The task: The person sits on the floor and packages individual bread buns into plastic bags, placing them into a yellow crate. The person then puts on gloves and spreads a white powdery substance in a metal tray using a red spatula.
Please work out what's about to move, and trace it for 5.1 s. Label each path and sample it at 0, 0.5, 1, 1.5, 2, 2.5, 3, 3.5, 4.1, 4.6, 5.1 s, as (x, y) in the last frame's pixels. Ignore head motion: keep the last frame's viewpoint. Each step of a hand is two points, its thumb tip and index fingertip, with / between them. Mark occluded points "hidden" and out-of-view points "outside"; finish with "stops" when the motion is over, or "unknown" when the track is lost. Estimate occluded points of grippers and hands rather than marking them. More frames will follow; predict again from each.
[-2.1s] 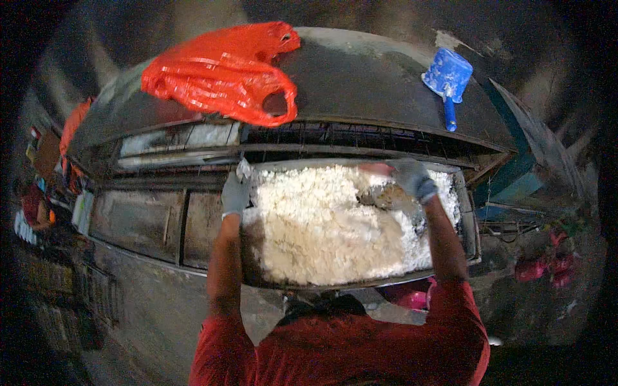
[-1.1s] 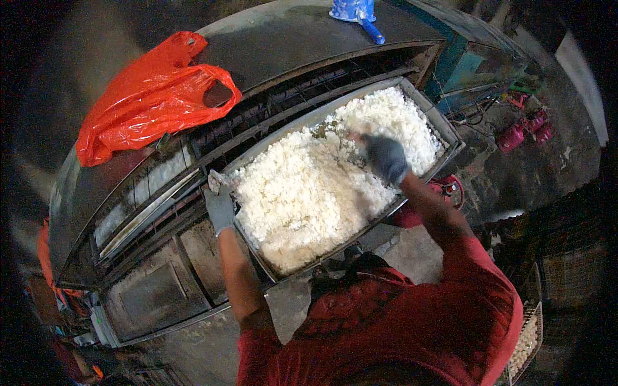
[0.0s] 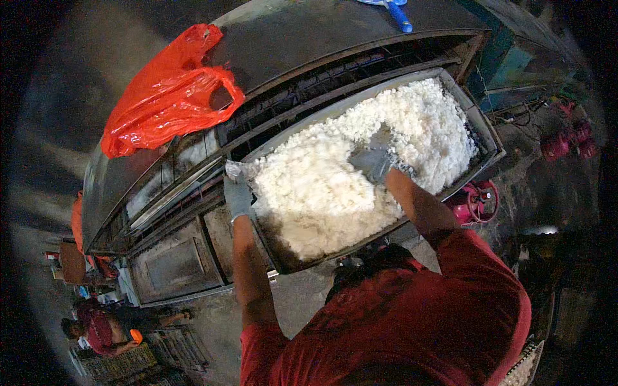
red plastic spatula: (399, 127) (420, 107) (436, 90) (427, 119) (437, 113) (412, 115) (443, 138) (440, 114) (392, 99) (347, 133) (352, 124)
crumpled grey-white rag: (238, 171) (223, 180) (224, 190) (229, 184) (216, 192) (235, 172) (239, 172) (244, 163) (240, 174) (236, 177) (231, 179)
left hand: (237, 178)/(226, 177) (220, 180)/(221, 174) (228, 186)/(225, 183) (231, 182)/(227, 179) (226, 184)/(226, 181) (227, 180)/(221, 177) (241, 181)/(227, 178) (240, 177)/(237, 178) (243, 178)/(233, 174) (247, 178)/(236, 170) (240, 181)/(231, 173)
right hand: (352, 163)/(352, 162) (416, 124)/(410, 112) (438, 92)/(440, 95) (427, 105)/(425, 95) (452, 99)/(454, 99) (407, 126)/(406, 119) (422, 129)/(420, 121) (434, 100)/(427, 96) (394, 112)/(397, 115) (370, 133)/(376, 131) (359, 138)/(351, 128)

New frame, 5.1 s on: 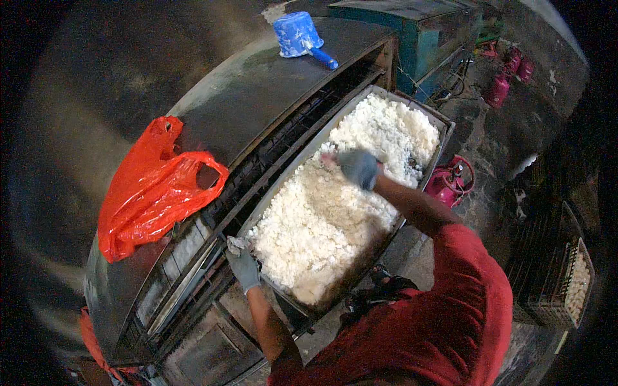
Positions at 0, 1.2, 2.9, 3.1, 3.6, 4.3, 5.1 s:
red plastic spatula: (331, 159) (368, 142) hidden hidden (398, 106) (353, 145) (331, 202)
crumpled grey-white rag: (238, 245) (249, 230) (246, 267) (247, 260) (246, 261) (245, 257) (185, 299)
left hand: (246, 244)/(236, 240) (257, 230)/(245, 227) (263, 267)/(253, 262) (255, 259)/(245, 257) (252, 262)/(244, 260) (251, 257)/(244, 255) (194, 303)/(182, 292)
right hand: (341, 168)/(332, 163) (360, 150)/(357, 143) (324, 207)/(319, 201) (345, 199)/(339, 196) (397, 103)/(399, 104) (353, 147)/(347, 140) (330, 191)/(336, 187)

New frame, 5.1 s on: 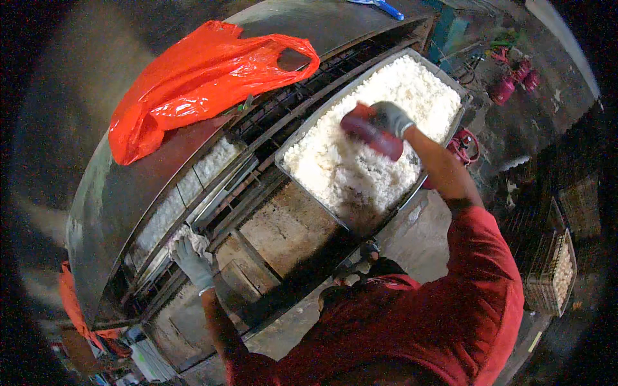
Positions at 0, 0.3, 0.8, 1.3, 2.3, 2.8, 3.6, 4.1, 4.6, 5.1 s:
red plastic spatula: (370, 133) (352, 164) (419, 98) (399, 116) (352, 168) (272, 198) (169, 236) (180, 234) (253, 198) (204, 203)
crumpled grey-white rag: (190, 240) (191, 243) (185, 240) (192, 236) (219, 267) (236, 281) (145, 277) (140, 264) stops
long metal tray of white substance: (198, 212) (201, 214) (206, 206) (193, 228) (198, 254) (181, 271) (191, 265) (201, 256) (201, 255) (208, 252)
left hand: (200, 245)/(188, 231) (192, 246)/(179, 229) (180, 247)/(168, 236) (192, 244)/(184, 235) (223, 273)/(215, 262) (236, 290)/(223, 276) (143, 280)/(151, 275) (141, 263)/(141, 262) (148, 258)/(144, 253) (145, 265)/(137, 261)
right hand: (372, 122)/(375, 121) (364, 141)/(363, 139) (413, 101)/(417, 103) (405, 122)/(403, 115) (371, 171)/(366, 170) (266, 195)/(267, 190) (174, 245)/(172, 238) (193, 222)/(191, 215) (257, 190)/(263, 187) (208, 213)/(216, 211)

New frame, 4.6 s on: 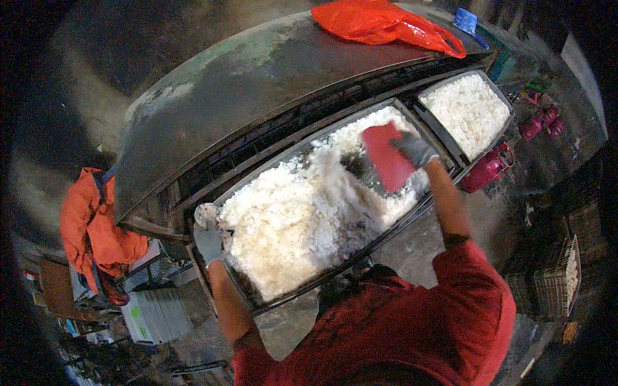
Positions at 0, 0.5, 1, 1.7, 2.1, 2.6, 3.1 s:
red plastic spatula: (388, 155) (329, 152) (401, 112) (374, 151) (332, 150) (319, 169) (376, 123)
crumpled grey-white rag: (208, 214) (205, 216) (213, 206) (217, 207) (210, 212) (219, 203) (204, 217)
long metal tray of white substance: (323, 203) (321, 205) (333, 194) (337, 195) (326, 202) (334, 199) (321, 201)
left hand: (225, 206)/(217, 201) (211, 216)/(201, 210) (217, 206)/(218, 201) (214, 214)/(207, 212) (214, 215)/(202, 216) (222, 208)/(210, 204) (213, 213)/(203, 208)
right hand: (399, 146)/(399, 147) (334, 162)/(336, 164) (409, 120)/(409, 118) (372, 138)/(373, 134) (330, 159)/(329, 161) (329, 170)/(328, 161) (379, 132)/(381, 126)

